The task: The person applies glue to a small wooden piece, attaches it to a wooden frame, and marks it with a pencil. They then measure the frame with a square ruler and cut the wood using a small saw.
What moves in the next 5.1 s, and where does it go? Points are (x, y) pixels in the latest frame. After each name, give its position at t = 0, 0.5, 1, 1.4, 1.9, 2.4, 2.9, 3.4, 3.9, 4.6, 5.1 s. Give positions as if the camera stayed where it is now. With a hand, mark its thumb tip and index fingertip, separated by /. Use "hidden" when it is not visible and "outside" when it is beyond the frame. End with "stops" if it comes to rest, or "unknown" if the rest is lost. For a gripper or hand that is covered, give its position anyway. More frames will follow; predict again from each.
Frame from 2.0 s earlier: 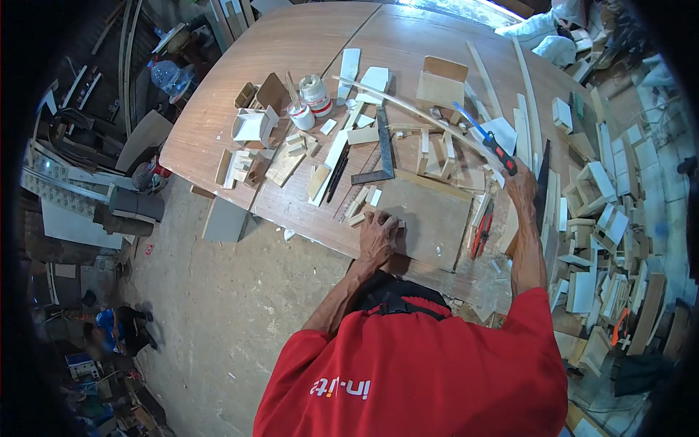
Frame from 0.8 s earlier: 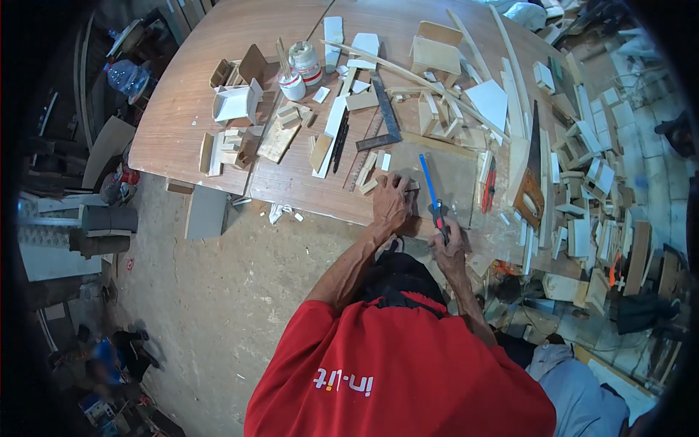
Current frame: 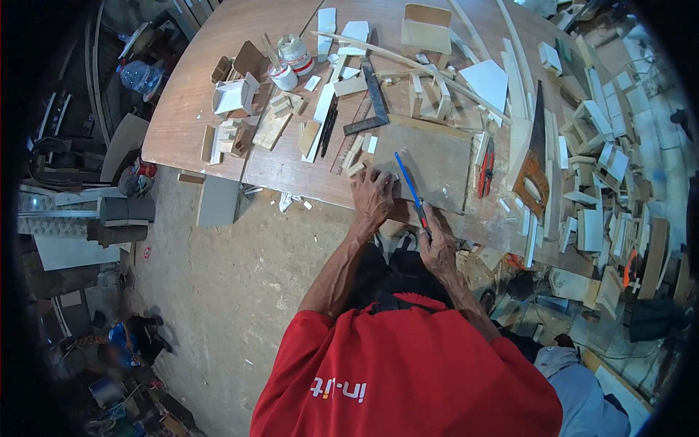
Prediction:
small saw with blue blade and red-black handle: (416, 198) (410, 205) (407, 205) (408, 205) (406, 206) (407, 207) (406, 206) (405, 204) stops
right hand: (426, 234)/(428, 204) (419, 241)/(421, 212) (415, 244)/(419, 213) (414, 246)/(416, 217) (413, 247)/(417, 215) (412, 247)/(415, 218) (411, 248)/(412, 216) (409, 242)/(409, 213) (408, 238)/(409, 204) (409, 244)/(410, 209) (408, 236)/(410, 207)

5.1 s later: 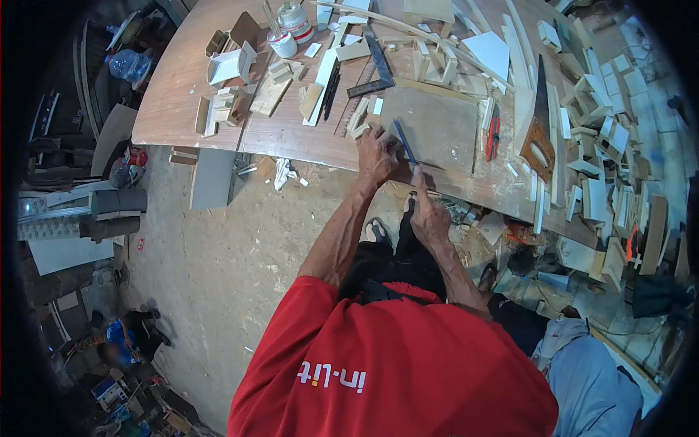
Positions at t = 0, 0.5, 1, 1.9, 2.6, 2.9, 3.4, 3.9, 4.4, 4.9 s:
small saw with blue blade and red-black handle: (412, 160) (410, 158) (411, 157) (411, 160) (408, 162) (406, 159) (411, 170) (406, 159) (409, 166) (414, 176)
right hand: (418, 198)/(421, 167) (419, 201)/(423, 169) (419, 203)/(419, 169) (421, 200)/(422, 167) (415, 194)/(422, 175) (412, 193)/(419, 182) (418, 204)/(426, 191) (411, 188)/(419, 183) (416, 196)/(423, 193) (421, 207)/(426, 198)

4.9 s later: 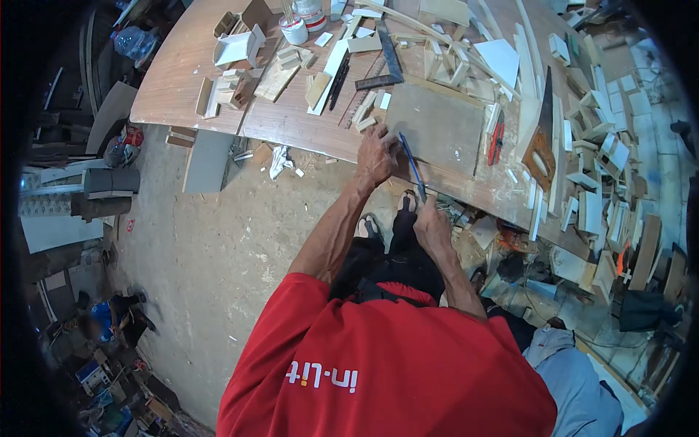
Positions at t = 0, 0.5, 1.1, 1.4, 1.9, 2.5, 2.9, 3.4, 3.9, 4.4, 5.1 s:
small saw with blue blade and red-black handle: (416, 174) (413, 164) (412, 163) (412, 169) (411, 163) (408, 169) (406, 164) (401, 157) (401, 156) (403, 159) (407, 167)
small wooden piece: (398, 142) (398, 142) (397, 142) (397, 143) (396, 142) (388, 142) (379, 120) stops
left hand: (399, 145)/(396, 143) (398, 148)/(396, 145) (399, 148)/(397, 144) (399, 150)/(397, 145) (398, 149)/(397, 144) (392, 147)/(388, 142) (388, 142)/(384, 135) (388, 144)/(386, 138) stops
right hand: (421, 205)/(426, 197) (417, 196)/(425, 194) (417, 196)/(424, 193) (416, 200)/(423, 200) (414, 195)/(422, 194) (418, 205)/(424, 196) (417, 204)/(421, 171) (415, 195)/(412, 162) (414, 197)/(411, 161) (418, 198)/(416, 168) (420, 207)/(422, 173)

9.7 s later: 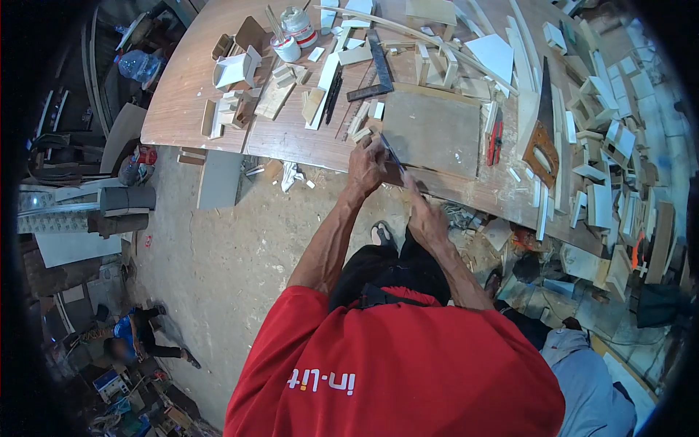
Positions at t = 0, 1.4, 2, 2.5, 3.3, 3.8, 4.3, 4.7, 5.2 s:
small saw with blue blade and red-black handle: (401, 168) (405, 175) (407, 179) (407, 179) (399, 163) (401, 167) (403, 171) (407, 177) (417, 178)
right hand: (417, 206)/(414, 177) (422, 214)/(416, 186) (422, 220)/(417, 185) (421, 211)/(416, 182) (416, 202)/(412, 171) (420, 205)/(413, 173) (423, 209)/(417, 178) (424, 214)/(419, 185) (429, 214)/(425, 183)

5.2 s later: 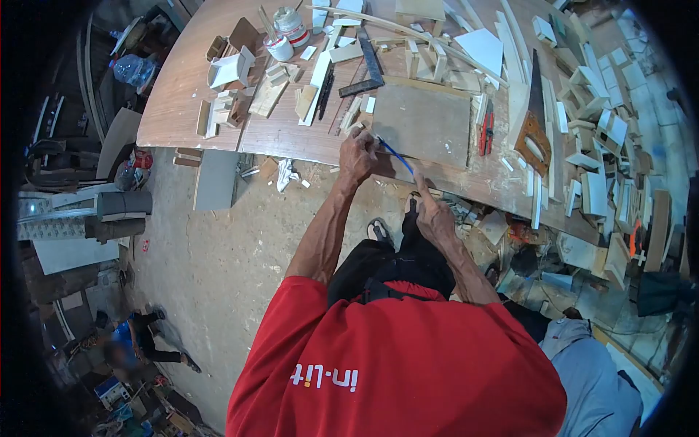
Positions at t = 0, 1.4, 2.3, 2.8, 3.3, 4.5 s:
small saw with blue blade and red-black handle: (410, 169) (407, 167) (427, 165) (408, 169) (403, 168) (428, 167)
small wooden piece: (365, 122) (366, 123) (364, 156) (369, 153) (370, 151) (364, 156)
right hand: (423, 205)/(418, 173) (427, 207)/(418, 171) (443, 197)/(442, 163) (430, 206)/(421, 172) (429, 209)/(416, 173) (443, 202)/(442, 170)

